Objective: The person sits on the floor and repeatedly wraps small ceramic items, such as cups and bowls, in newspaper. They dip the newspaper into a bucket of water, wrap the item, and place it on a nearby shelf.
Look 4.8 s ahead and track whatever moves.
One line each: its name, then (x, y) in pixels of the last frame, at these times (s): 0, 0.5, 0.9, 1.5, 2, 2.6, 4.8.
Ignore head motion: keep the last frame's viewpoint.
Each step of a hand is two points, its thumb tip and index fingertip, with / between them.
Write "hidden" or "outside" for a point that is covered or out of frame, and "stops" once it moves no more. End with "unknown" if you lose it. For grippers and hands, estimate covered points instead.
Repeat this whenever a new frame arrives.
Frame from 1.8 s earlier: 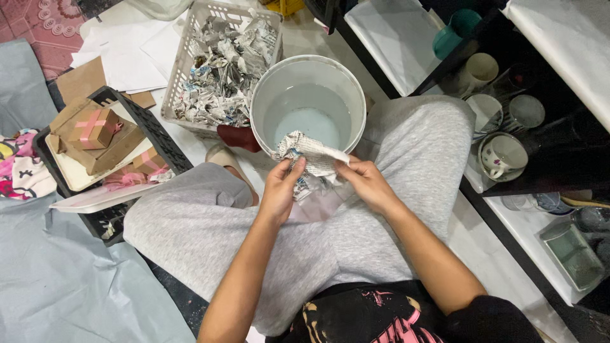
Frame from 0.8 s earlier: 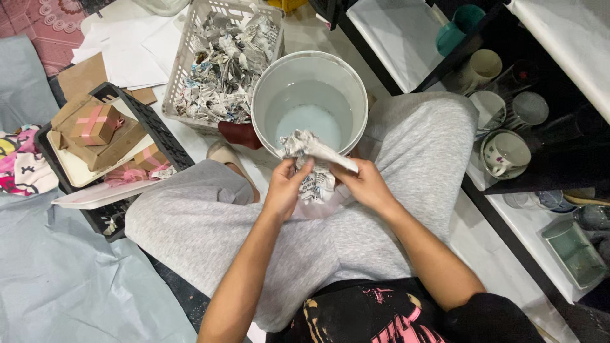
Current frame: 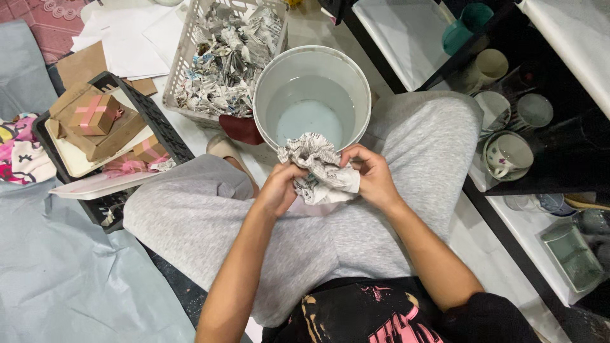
crumpled newspaper sheet: (317, 170) (315, 174) (321, 188) (326, 185) (302, 161) (221, 102) hidden
left hand: (307, 169)/(312, 155) (314, 174)/(314, 156) (309, 181)/(314, 160) (319, 178)/(327, 180) (303, 160)/(310, 161) (213, 109)/(216, 94) (267, 143)/(263, 125)
right hand: (335, 175)/(340, 165) (331, 186)/(324, 167) (344, 175)/(339, 169) (341, 172)/(338, 155) (306, 203)/(299, 189) (293, 151)/(286, 139) unknown

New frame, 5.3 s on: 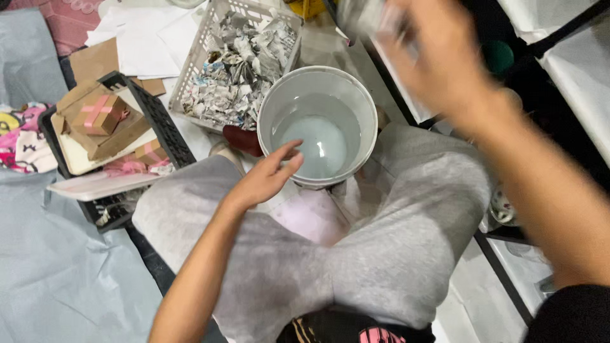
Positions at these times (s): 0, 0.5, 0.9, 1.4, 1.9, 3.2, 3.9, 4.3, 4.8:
newspaper sheet with blue lettering: (370, 17) (321, 203) (326, 203) (323, 187) (313, 186) (320, 190) (325, 201) (320, 210) (322, 226)
left hand: (297, 160)/(300, 144) (327, 182)/(332, 187) (329, 178)/(334, 180) (317, 185)/(323, 169) (301, 168)/(314, 168) (317, 182)/(321, 173) (310, 167)/(324, 178) (304, 164)/(331, 177) (315, 173)/(339, 194)
right hand: (371, 78)/(379, 52) (320, 224)/(324, 205) (327, 220)/(328, 200) (332, 197)/(332, 184) (332, 198)/(331, 191) (324, 203)/(321, 199) (333, 195)/(333, 188) (340, 179)/(339, 175) (330, 208)/(326, 191)

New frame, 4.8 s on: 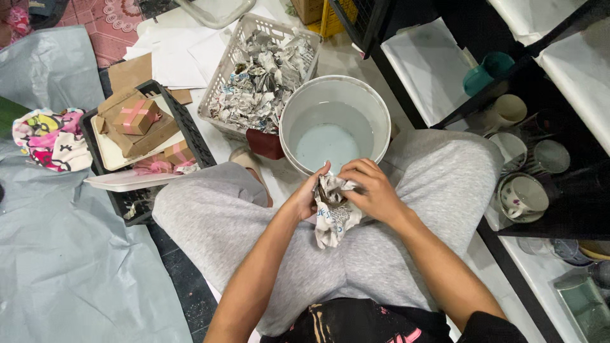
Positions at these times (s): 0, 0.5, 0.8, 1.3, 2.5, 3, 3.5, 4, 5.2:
newspaper sheet with blue lettering: (334, 210) (336, 216) (347, 184) (342, 173) (342, 176) (331, 170) (330, 176) (349, 184) (359, 196)
small brown ceramic cup: (326, 196) (333, 201) (336, 183) (338, 180) (332, 183) (335, 183) (341, 177) (400, 147) outside
left hand: (327, 164)/(349, 183) (343, 181)/(353, 188) (329, 164)/(344, 165) (326, 165)/(337, 162) (319, 159)/(330, 160) (323, 166)/(337, 169) (323, 164)/(335, 165) (329, 165)/(340, 162) (341, 162)/(348, 168)
right hand: (342, 190)/(338, 174) (356, 171)/(354, 156) (351, 168)/(355, 160) (339, 184)/(338, 172) (359, 159)/(346, 164) (337, 184)/(336, 158) (336, 196)/(344, 184) (384, 165)/(399, 160) (552, 97)/outside

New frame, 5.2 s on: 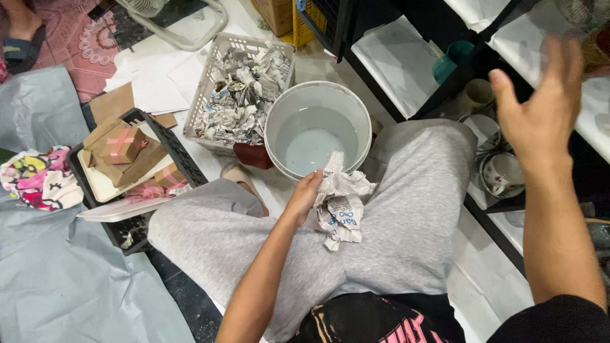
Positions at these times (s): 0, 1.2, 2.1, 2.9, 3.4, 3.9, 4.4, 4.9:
newspaper sheet with blue lettering: (341, 200) (321, 155) (323, 168) (324, 176) (325, 187) (332, 185) (339, 194) (342, 193)
left hand: (320, 169)/(328, 174) (321, 178)/(318, 169) (316, 181)/(304, 157) (328, 189)/(317, 163) (327, 189)/(326, 184) (323, 186)/(321, 173) (309, 186)/(323, 182) (331, 206)/(337, 195)
right hand: (498, 87)/(550, 47) (331, 176)/(333, 175) (340, 174)/(346, 144) (329, 195)/(328, 163) (331, 195)/(334, 182) (335, 187)/(334, 170) (350, 183)/(343, 183) (356, 170)/(353, 154)

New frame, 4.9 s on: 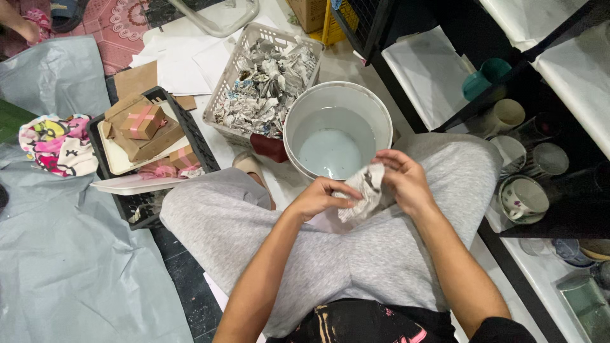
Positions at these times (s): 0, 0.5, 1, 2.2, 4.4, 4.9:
newspaper sheet with blue lettering: (363, 192) (355, 186) (362, 176) (342, 187) hidden (278, 108)
left hand: (351, 204)/(358, 194) (346, 191)/(355, 181) (349, 182)/(348, 159) (340, 180)/(349, 177) (282, 106)/(275, 103) (356, 122)/(355, 102)
right hand: (381, 171)/(379, 154) (345, 198)/(347, 162) (356, 180)/(358, 167) (350, 197)/(346, 179) (264, 122)/(264, 117) (424, 27)/(434, 8)

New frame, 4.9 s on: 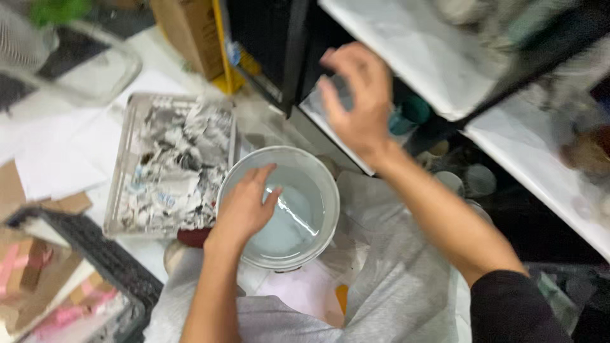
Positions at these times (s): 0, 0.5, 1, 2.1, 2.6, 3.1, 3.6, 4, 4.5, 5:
newspaper-wrapped small cup: hidden outside outside (309, 308) (307, 305) (317, 311) (312, 306) (320, 309) (309, 289) (312, 292)
left hand: (277, 192)/(270, 165) (320, 207)/(312, 181) (293, 226)/(284, 201) (304, 286)/(305, 271) (289, 278)/(299, 268) (313, 282)/(319, 270) (291, 274)/(309, 267) (305, 289)/(319, 272) (290, 283)/(312, 269) (304, 280)/(307, 269)
right hand: (324, 84)/(330, 63) outside outside (326, 334)/(316, 320) outside/(315, 309) (324, 315)/(325, 303) (337, 313)/(335, 308) (362, 248)/(349, 247) (366, 279)/(368, 258) (322, 322)/(313, 306)

